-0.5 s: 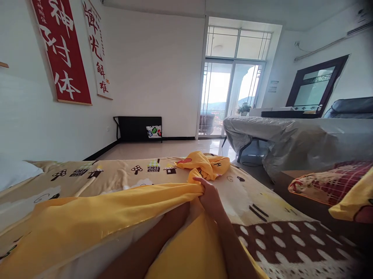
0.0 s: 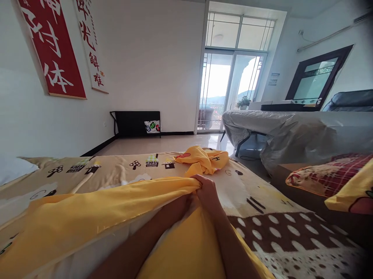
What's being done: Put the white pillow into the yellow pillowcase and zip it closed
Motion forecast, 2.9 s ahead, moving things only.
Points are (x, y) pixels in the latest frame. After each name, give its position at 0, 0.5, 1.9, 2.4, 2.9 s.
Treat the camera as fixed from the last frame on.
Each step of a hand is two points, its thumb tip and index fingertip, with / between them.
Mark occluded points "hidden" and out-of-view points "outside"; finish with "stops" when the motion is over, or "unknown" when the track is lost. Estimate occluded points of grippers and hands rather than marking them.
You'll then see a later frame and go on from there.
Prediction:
white pillow: (96, 252) (89, 257) (113, 243) hidden hidden
left hand: (193, 197)/(196, 192) (191, 217)/(192, 218) (193, 209)/(201, 199) unknown
right hand: (199, 191)/(188, 183) (200, 197)/(194, 193) (197, 192)/(187, 181) (201, 195)/(190, 183) (198, 195)/(189, 189)

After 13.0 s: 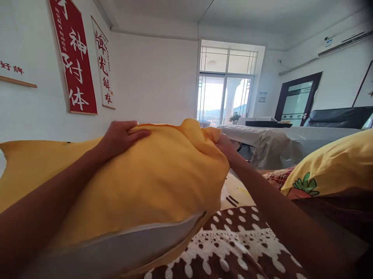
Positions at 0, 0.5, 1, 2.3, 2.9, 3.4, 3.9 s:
yellow pillowcase: (134, 186) (141, 198) (160, 195) (164, 182) (168, 178) (163, 179) (166, 175)
white pillow: (128, 248) (121, 257) hidden hidden (193, 209) (188, 213) (189, 209)
left hand: (149, 135)/(130, 140) (160, 154)/(154, 151) (213, 128)/(204, 140) (171, 156)/(164, 161) (164, 153)/(152, 154) unknown
right hand: (205, 135)/(206, 137) (205, 125)/(207, 126) (217, 127)/(213, 127) (211, 143)/(210, 144) (207, 137)/(205, 139) (204, 136)/(205, 138) (205, 128)/(207, 134)

